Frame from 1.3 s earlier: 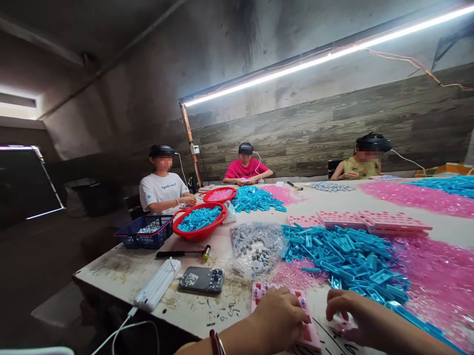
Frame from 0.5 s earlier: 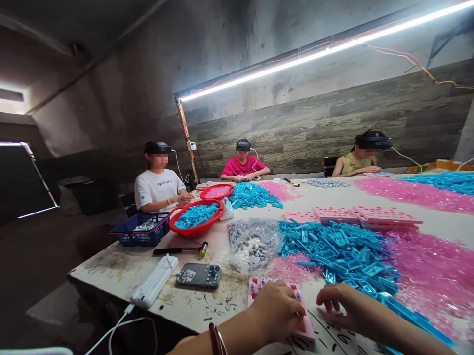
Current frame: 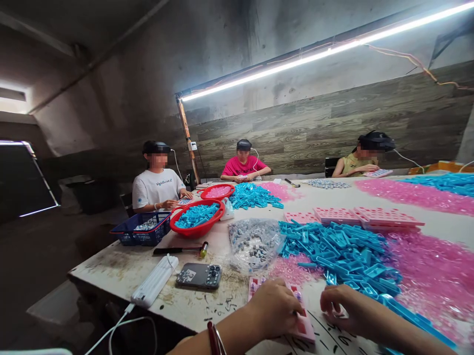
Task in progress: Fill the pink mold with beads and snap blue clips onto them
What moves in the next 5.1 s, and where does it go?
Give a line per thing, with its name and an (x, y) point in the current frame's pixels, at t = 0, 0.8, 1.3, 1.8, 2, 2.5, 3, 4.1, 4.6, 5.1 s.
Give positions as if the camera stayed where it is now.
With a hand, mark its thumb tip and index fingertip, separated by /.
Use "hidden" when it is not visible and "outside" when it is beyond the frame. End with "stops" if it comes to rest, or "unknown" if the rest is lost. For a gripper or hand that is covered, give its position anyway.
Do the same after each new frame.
left hand: (298, 320)/(302, 318) (297, 323)/(301, 317) (289, 314)/(297, 310) (289, 311)/(291, 310) (294, 318)/(294, 314) (298, 321)/(293, 312) stops
right hand: (333, 316)/(327, 319) (335, 318)/(330, 323) (326, 315)/(314, 310) (311, 310)/(300, 305) (313, 308)/(304, 304) (317, 309)/(306, 306) (314, 311)/(304, 308) (316, 313)/(305, 311) stops

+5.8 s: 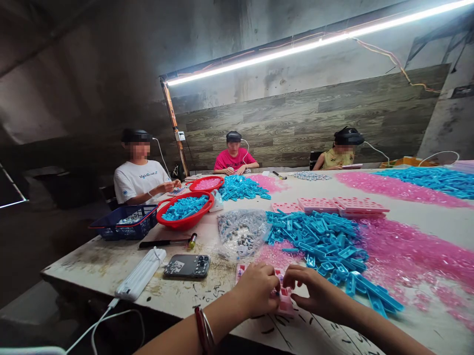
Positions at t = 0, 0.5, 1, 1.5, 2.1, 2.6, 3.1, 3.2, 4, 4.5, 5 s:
left hand: (278, 301)/(277, 291) (278, 301)/(277, 291) (277, 298)/(279, 291) (276, 298)/(278, 292) (276, 298)/(278, 292) (276, 297)/(278, 292) (275, 298)/(276, 292) (276, 298)/(277, 291) (275, 297)/(278, 290) (270, 293)/(278, 288) (266, 291)/(276, 288)
right hand: (299, 294)/(287, 292) (299, 296)/(288, 294) (293, 299)/(287, 296) (294, 299)/(287, 295) (295, 298)/(286, 295) (294, 299)/(287, 297) (296, 299)/(287, 296) (296, 299)/(287, 296) (297, 299)/(287, 297) (295, 294)/(287, 290) (287, 295)/(281, 291)

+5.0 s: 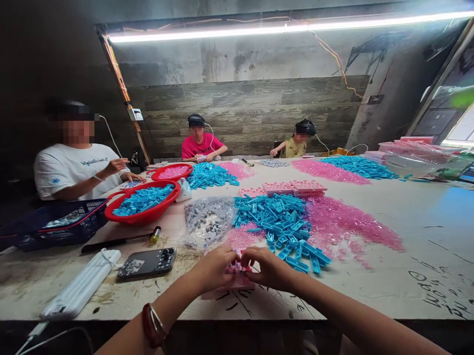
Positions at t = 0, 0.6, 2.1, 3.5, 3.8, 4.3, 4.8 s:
left hand: (231, 272)/(240, 268) (238, 271)/(238, 268) (240, 275)/(238, 273) (202, 238)/(210, 237) (202, 235)/(209, 232) (201, 239)/(211, 228) (206, 237)/(211, 237)
right hand: (250, 272)/(244, 270) (246, 273)/(241, 275) (243, 274)/(245, 282) (273, 248)/(266, 249) (265, 257)/(248, 244) (261, 259)/(243, 251) (256, 257)/(241, 254)

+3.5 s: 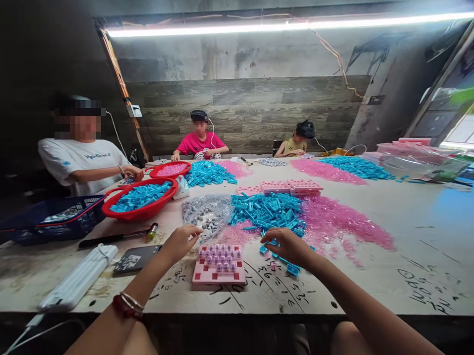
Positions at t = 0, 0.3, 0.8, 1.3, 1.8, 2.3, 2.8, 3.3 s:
left hand: (198, 235)/(206, 234) (198, 232)/(205, 229) (197, 236)/(208, 225) (202, 234)/(207, 234) (200, 235)/(207, 236) (200, 235)/(206, 235) (207, 257)/(215, 258) (200, 274)/(208, 270)
right hand: (267, 246)/(261, 246) (259, 254)/(243, 241) (256, 255)/(238, 247) (250, 253)/(236, 251) (252, 252)/(237, 252) (245, 264)/(235, 265) (237, 283)/(235, 287) (237, 278)/(224, 266)

